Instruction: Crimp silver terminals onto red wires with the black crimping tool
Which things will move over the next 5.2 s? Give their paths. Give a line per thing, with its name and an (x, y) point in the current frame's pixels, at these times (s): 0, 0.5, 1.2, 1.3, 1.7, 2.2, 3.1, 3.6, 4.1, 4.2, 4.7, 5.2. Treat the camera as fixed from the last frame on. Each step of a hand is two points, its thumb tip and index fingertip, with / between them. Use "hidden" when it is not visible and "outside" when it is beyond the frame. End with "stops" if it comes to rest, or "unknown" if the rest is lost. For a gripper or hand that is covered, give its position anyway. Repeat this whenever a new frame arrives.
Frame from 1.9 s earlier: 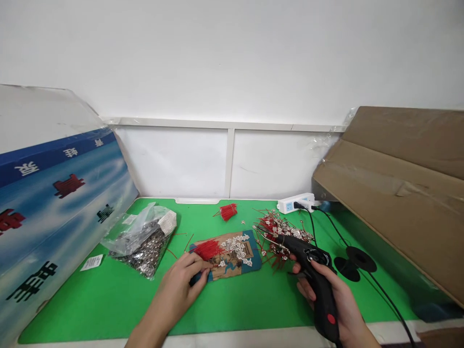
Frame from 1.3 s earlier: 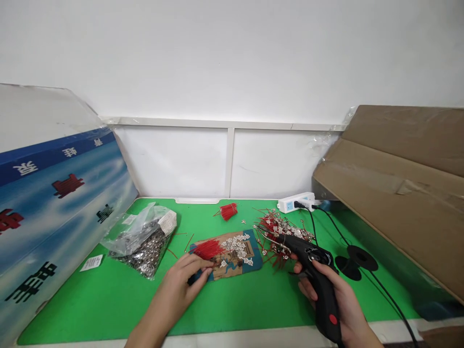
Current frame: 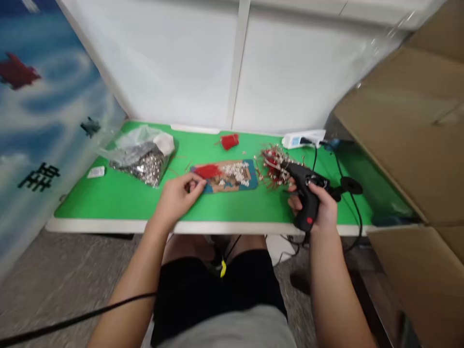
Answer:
black gun-shaped soldering tool: (304, 186) (307, 186) (284, 190) (283, 190) (279, 192) stops
short red wire: (206, 182) (211, 189) (217, 188) stops
left hand: (208, 184)/(205, 187) (209, 190)/(208, 189) (211, 190)/(211, 192) stops
right hand: (313, 185)/(295, 182) (310, 186)/(293, 183) (278, 190)/(267, 195) (276, 190)/(266, 194) (271, 191)/(261, 197) (270, 191)/(261, 198) (269, 192)/(261, 198) (269, 190)/(261, 197) (268, 190)/(261, 198) (268, 189)/(262, 198) (269, 187)/(262, 193) (269, 188)/(261, 193)

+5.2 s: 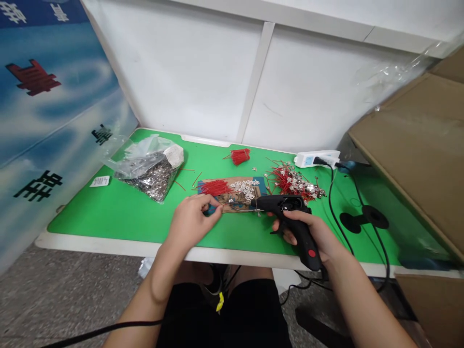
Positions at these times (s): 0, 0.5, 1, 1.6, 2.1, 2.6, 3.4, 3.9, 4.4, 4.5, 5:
black gun-shaped soldering tool: (293, 215) (299, 213) (327, 216) (337, 216) (343, 214) (338, 213) (339, 214) (335, 213) (333, 213) stops
short red wire: (223, 205) (223, 204) (223, 204) (237, 203) (273, 173) hidden hidden hidden hidden hidden hidden
small silver terminal: (231, 201) (231, 201) (231, 201) (246, 203) (281, 174) hidden hidden hidden hidden hidden hidden
small silver terminal: hidden hidden hidden hidden hidden hidden hidden (237, 188) (235, 199) (234, 199) (236, 202)
left hand: (220, 208)/(217, 211) (219, 208)/(217, 211) (219, 207)/(217, 212) (232, 204)/(230, 207) (276, 173)/(265, 185) (257, 208)/(256, 205) (254, 209)/(254, 209) (234, 198)/(234, 198) (230, 201)/(233, 201) (228, 202)/(232, 201) (232, 201)/(227, 201)
right hand: (282, 212)/(272, 216) (292, 209)/(277, 212) (331, 215)/(310, 209) (340, 214)/(320, 208) (352, 216)/(327, 206) (341, 212)/(320, 204) (342, 214)/(319, 205) (337, 212)/(316, 204) stops

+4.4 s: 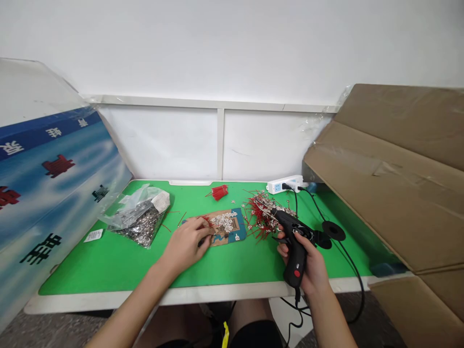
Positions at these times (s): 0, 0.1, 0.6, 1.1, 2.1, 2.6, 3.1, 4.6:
black gun-shaped soldering tool: (295, 234) (295, 233) (293, 233) (293, 234) (294, 234) (294, 233) (279, 243) (263, 242)
short red wire: hidden hidden hidden hidden (195, 227) (198, 234) (203, 244) (207, 240)
left hand: (210, 236)/(214, 236) (208, 238)/(213, 235) (213, 236)/(210, 237) (199, 228)/(199, 228) (195, 228)/(196, 228) (199, 235)/(192, 248) (198, 245)/(198, 247) (202, 243)/(199, 247)
right hand: (294, 232)/(282, 228) (294, 232)/(282, 228) (293, 232)/(282, 227) (293, 232)/(280, 228) (294, 233)/(283, 228) (292, 232)/(281, 228) (273, 240)/(265, 245) (255, 243)/(249, 248)

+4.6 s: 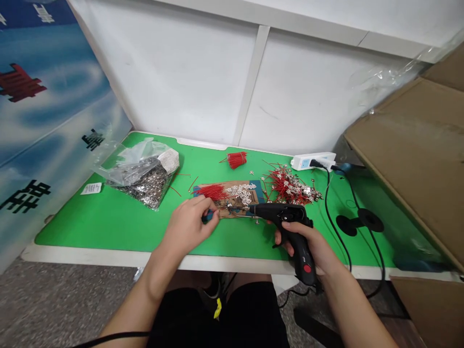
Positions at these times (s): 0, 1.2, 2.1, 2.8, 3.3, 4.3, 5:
black gun-shaped soldering tool: (290, 222) (291, 222) (290, 222) (291, 220) (291, 220) (319, 223) (326, 224)
right hand: (282, 222)/(269, 225) (280, 222)/(268, 224) (280, 223)/(269, 225) (280, 218)/(269, 222) (280, 219)/(269, 222) (317, 220)/(301, 217) (328, 220)/(306, 214)

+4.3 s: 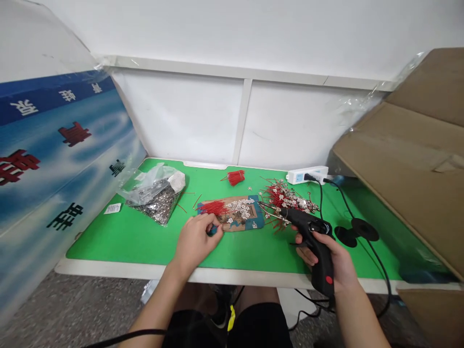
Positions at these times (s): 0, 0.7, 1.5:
short red wire: (223, 223) (223, 223) (235, 228)
small silver terminal: (230, 220) (231, 221) (244, 227)
left hand: (220, 227)/(217, 231) (221, 227)/(216, 230) (233, 228)/(231, 231)
right hand: (310, 230)/(296, 228) (320, 229)/(301, 225) (321, 227)/(301, 221)

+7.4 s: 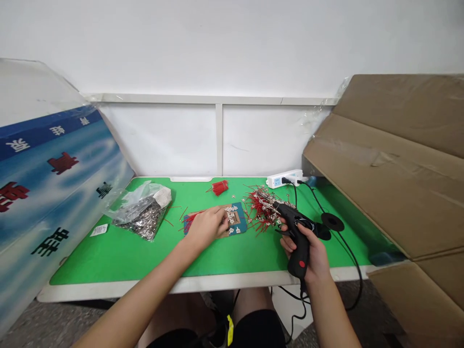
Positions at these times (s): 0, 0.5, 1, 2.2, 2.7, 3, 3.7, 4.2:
black gun-shaped soldering tool: (299, 229) (298, 229) (299, 229) (284, 233) (260, 240) stops
short red wire: hidden hidden hidden (194, 224) (197, 230) (201, 235) stops
small silver terminal: hidden (223, 211) (220, 223) (211, 231) stops
left hand: (225, 219)/(222, 220) (221, 216)/(226, 210) (219, 221)/(217, 222) (195, 227)/(193, 231) (194, 234)/(196, 235) (195, 240)/(196, 242) stops
right hand: (297, 225)/(283, 221) (298, 225)/(284, 221) (298, 226)/(283, 221) (279, 229)/(269, 229) (251, 236)/(245, 240) (251, 237)/(245, 241) (251, 237)/(246, 244) (252, 237)/(250, 250)

